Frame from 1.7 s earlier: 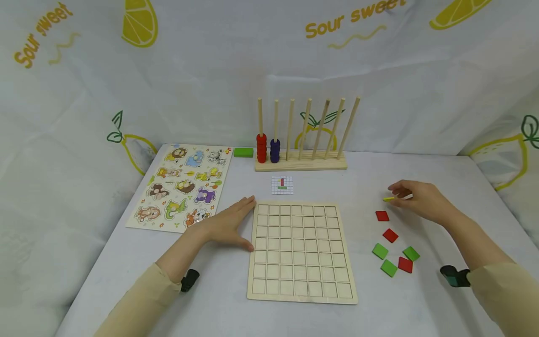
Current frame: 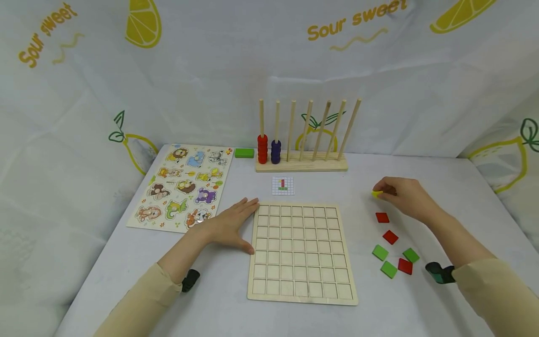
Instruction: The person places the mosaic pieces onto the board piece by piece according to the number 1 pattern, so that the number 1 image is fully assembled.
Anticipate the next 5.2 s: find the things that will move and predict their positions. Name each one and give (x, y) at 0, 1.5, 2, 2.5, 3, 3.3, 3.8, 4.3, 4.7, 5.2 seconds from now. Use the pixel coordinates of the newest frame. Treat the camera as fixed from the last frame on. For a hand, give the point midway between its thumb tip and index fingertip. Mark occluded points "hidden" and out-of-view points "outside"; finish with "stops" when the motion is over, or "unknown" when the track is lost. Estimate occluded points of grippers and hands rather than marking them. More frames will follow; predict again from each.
yellow mosaic tile: (377, 194) (331, 194) (308, 202) (291, 209) (285, 211) (283, 217) (286, 221) stops
right hand: (384, 195) (337, 194) (314, 202) (298, 210) (292, 211) (291, 214) (292, 219) (292, 220) (292, 220) (298, 211)

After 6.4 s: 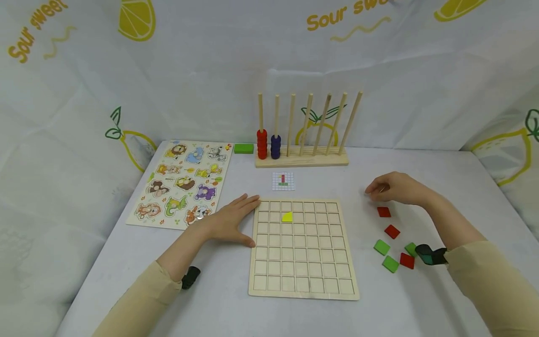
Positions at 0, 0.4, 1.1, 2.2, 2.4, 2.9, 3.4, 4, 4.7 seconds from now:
red square tile: (384, 212) (384, 212) (383, 212) (384, 213) (384, 212) (381, 205) (364, 200) (341, 203) (315, 210)
right hand: (376, 197) (386, 204) (389, 215) (391, 216) (390, 216) (387, 209) (368, 201) (346, 205) (320, 211)

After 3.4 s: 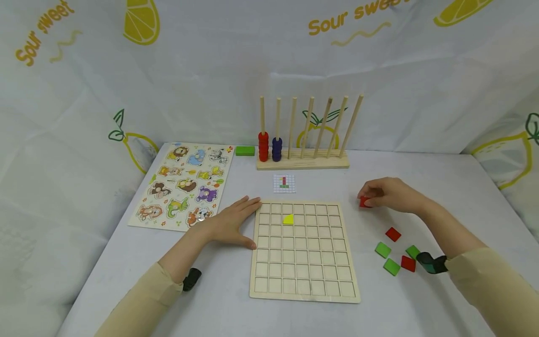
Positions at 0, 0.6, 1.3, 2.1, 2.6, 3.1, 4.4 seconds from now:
red square tile: (365, 202) (342, 205) (316, 212) (300, 217) stops
right hand: (369, 203) (347, 207) (321, 213) (307, 217) (306, 218) (305, 218) (312, 212)

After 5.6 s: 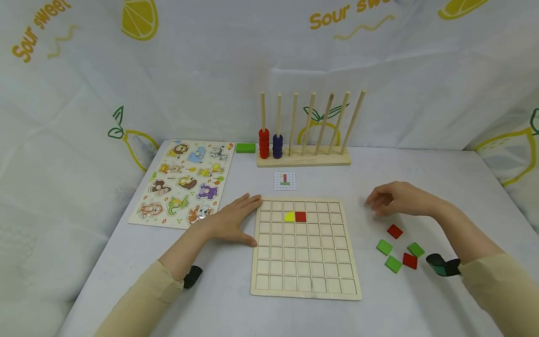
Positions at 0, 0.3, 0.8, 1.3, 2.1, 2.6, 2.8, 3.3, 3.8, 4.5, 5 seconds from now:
red square tile: (395, 231) (395, 231) (395, 231) (395, 231) (395, 231) (395, 228) (394, 225) (389, 219) (370, 214) (338, 219) (315, 225)
right hand: (378, 211) (390, 218) (403, 227) (403, 232) (403, 233) (403, 231) (403, 229) (397, 219) (378, 215) (345, 219) (322, 225)

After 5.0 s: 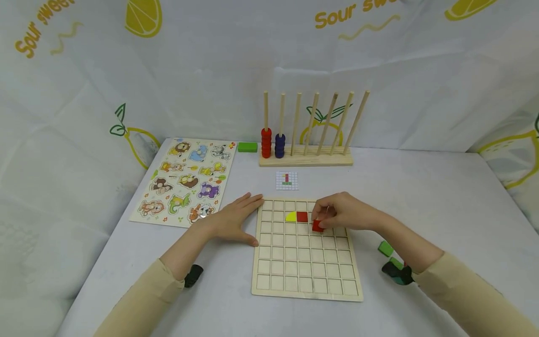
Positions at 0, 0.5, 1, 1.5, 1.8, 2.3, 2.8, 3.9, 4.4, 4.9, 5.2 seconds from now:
red square tile: (318, 226) (305, 226) stops
right hand: (324, 225) (313, 225) (310, 228) (309, 228) (309, 228) (310, 223) (325, 210) (375, 224) (409, 252) (415, 267) (417, 267)

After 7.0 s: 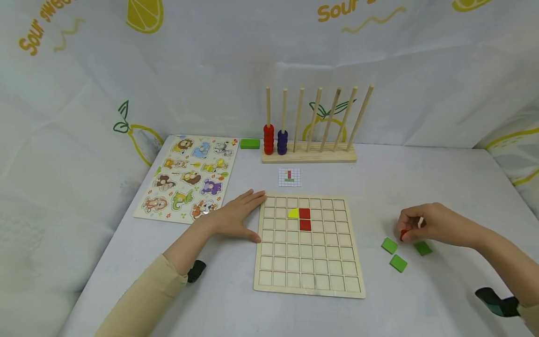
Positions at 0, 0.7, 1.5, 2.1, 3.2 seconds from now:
red square tile: (404, 234) (374, 226) (331, 226) (313, 229) (306, 237)
right hand: (410, 239) (377, 229) (336, 226) (318, 230) (310, 237)

